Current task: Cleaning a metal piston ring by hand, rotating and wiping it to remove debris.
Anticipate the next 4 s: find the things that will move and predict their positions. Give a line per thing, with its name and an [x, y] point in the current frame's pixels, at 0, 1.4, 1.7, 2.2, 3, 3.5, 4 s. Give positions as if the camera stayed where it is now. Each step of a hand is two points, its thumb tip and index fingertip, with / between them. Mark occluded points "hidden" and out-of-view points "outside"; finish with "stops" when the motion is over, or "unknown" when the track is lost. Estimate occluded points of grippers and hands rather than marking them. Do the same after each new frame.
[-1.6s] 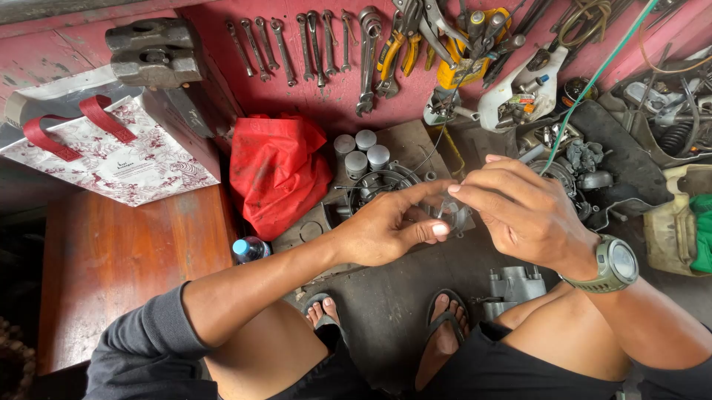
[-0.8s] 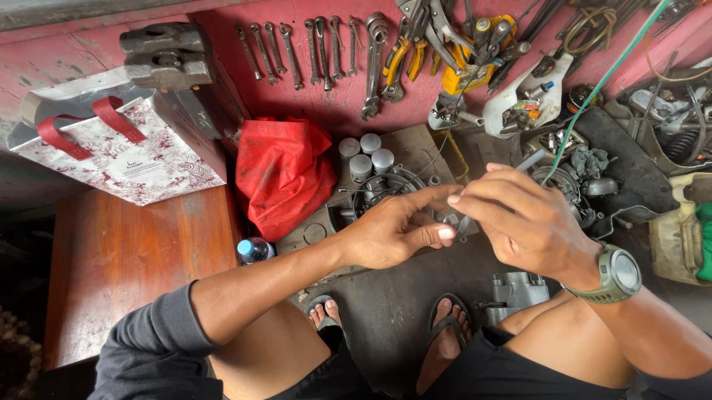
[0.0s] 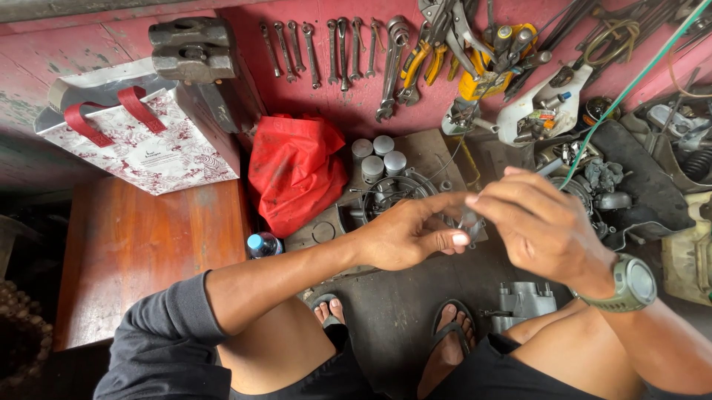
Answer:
right hand: [482, 209]/[472, 202] [481, 214]/[467, 211] [485, 208]/[472, 204] [486, 207]/[470, 207] [485, 203]/[472, 200] [498, 198]/[472, 201] [491, 207]/[469, 211]

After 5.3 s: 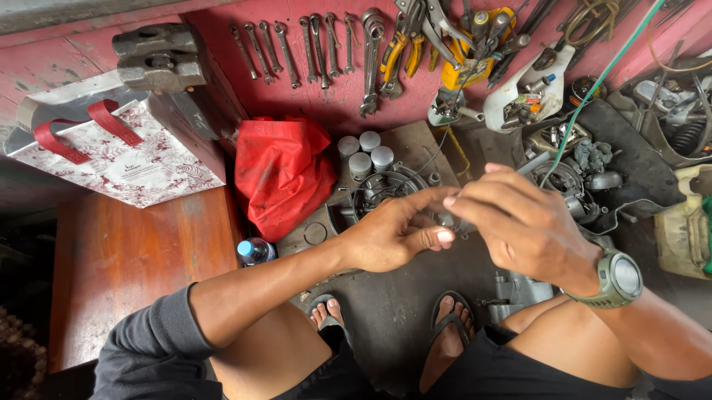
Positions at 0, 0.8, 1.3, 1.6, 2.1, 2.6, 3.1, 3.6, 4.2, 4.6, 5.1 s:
small grey metal piston part: [454, 222] [453, 219] [457, 215] [458, 218] [456, 216] [449, 221] [454, 221] [455, 216] [459, 216] [454, 218] [464, 211]
thin flat grey metal file: [533, 164] [535, 163] [544, 156] [544, 157] [538, 159] [535, 169] [537, 158] [539, 147] [535, 141] stops
right hand: [466, 210]/[452, 204] [476, 196]/[453, 199] [482, 192]/[460, 187] [480, 192]/[458, 190] [478, 191]/[456, 195] [475, 211]/[452, 207] [478, 195]/[456, 200] [478, 195]/[459, 194] [484, 190]/[463, 191] [482, 205]/[462, 204] [489, 189]/[465, 191]

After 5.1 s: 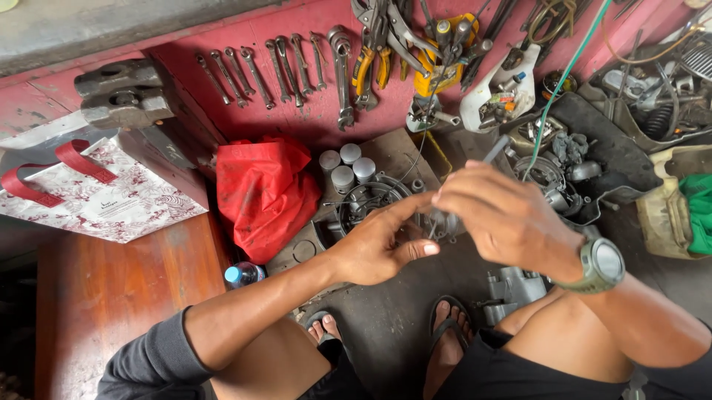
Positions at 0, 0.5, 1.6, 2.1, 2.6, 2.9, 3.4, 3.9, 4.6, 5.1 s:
thin flat grey metal file: [495, 151] [499, 149] [490, 163] [500, 163] [518, 169] [507, 160] [506, 152] [505, 153] [483, 172] [488, 168]
left hand: [436, 250]/[442, 195] [437, 249]/[440, 197] [441, 257]/[448, 207] [450, 253]/[456, 201] [449, 252]/[455, 203] [446, 254]/[451, 204] [445, 251]/[450, 201] [441, 249]/[447, 207] [443, 251]/[455, 204] [443, 251]/[454, 199]
right hand: [461, 199]/[437, 203] [461, 199]/[440, 203] [452, 225]/[435, 220] [454, 227]/[435, 222] [461, 209]/[443, 206] [459, 214]/[442, 213] [459, 206]/[439, 208] [457, 203]/[445, 205] [454, 229]/[436, 224] [456, 225]/[438, 220]

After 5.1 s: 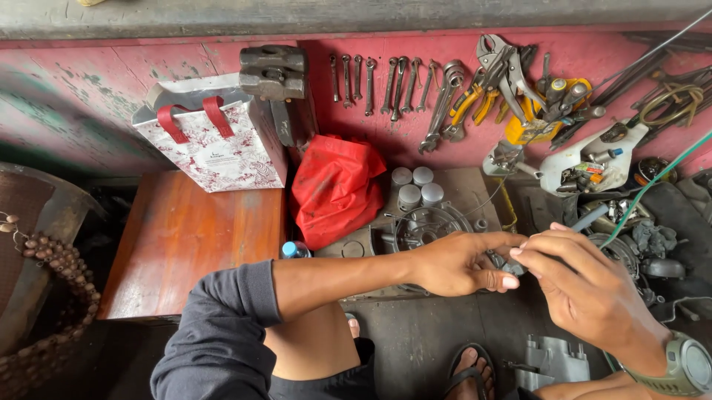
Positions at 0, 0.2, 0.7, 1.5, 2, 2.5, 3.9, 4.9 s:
thin flat grey metal file: [587, 220] [599, 216] [608, 212] [611, 210] [604, 215] [601, 220] [609, 214] [603, 216]
left hand: [513, 286]/[534, 242] [513, 287]/[528, 249] [513, 282]/[532, 243] [512, 282]/[527, 244] [513, 282]/[528, 248] [512, 286]/[532, 247] [513, 281]/[525, 256] [512, 282]/[533, 242]
right hand: [535, 265]/[518, 255] [546, 251]/[523, 244] [553, 246]/[530, 237] [550, 243]/[530, 235] [544, 251]/[525, 243] [538, 262]/[518, 253] [545, 248]/[527, 239] [535, 256]/[521, 247]

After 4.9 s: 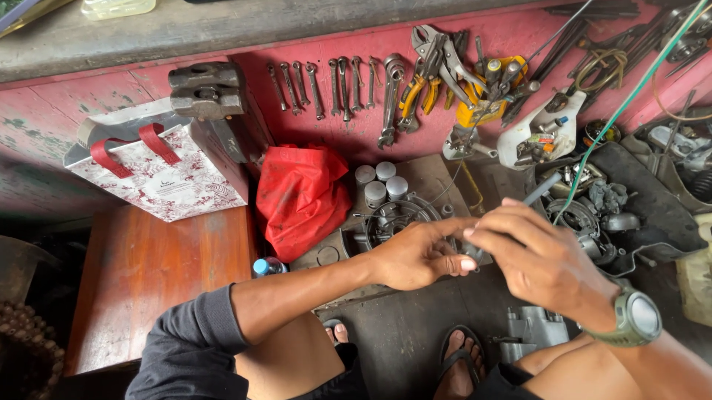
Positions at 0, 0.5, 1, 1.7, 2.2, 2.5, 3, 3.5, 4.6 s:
left hand: [471, 267]/[487, 223] [472, 267]/[489, 225] [472, 270]/[483, 239] [473, 267]/[482, 242] [473, 268]/[488, 224] [473, 267]/[487, 225] [472, 268]/[489, 226] [472, 266]/[487, 234] [472, 265]/[483, 242]
right hand: [487, 239]/[472, 232] [493, 242]/[472, 235] [492, 232]/[477, 225] [490, 231]/[476, 225] [490, 244]/[471, 237] [488, 240]/[473, 233] [490, 239]/[473, 232] [502, 222]/[481, 215] [495, 228]/[477, 220]

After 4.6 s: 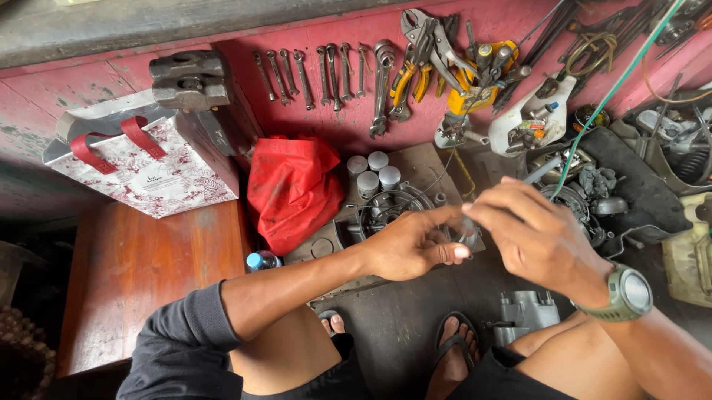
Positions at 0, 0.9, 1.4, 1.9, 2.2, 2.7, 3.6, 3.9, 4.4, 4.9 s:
small grey metal piston part: [464, 231] [464, 232] [463, 231] [463, 238] [463, 236] [449, 235] [367, 225] [399, 240] [402, 236] [399, 233]
thin flat grey metal file: [542, 171] [544, 170] [543, 170] [533, 176] [535, 174] [517, 172] hidden hidden [471, 166] [461, 166]
left hand: [466, 253]/[476, 229] [467, 255]/[476, 224] [464, 252]/[479, 220] [463, 254]/[480, 211] [462, 252]/[479, 212] [443, 252]/[456, 207] [381, 242]/[390, 168] [404, 262]/[418, 204] [401, 258]/[415, 220] [403, 254]/[414, 219]
right hand: [487, 214]/[470, 208] [487, 212]/[472, 205] [488, 212]/[471, 205] [475, 229]/[462, 222] [478, 222]/[465, 217] [460, 224]/[442, 223] [422, 202]/[418, 169] [474, 204]/[466, 182] [413, 222]/[398, 215] [407, 227]/[391, 225]

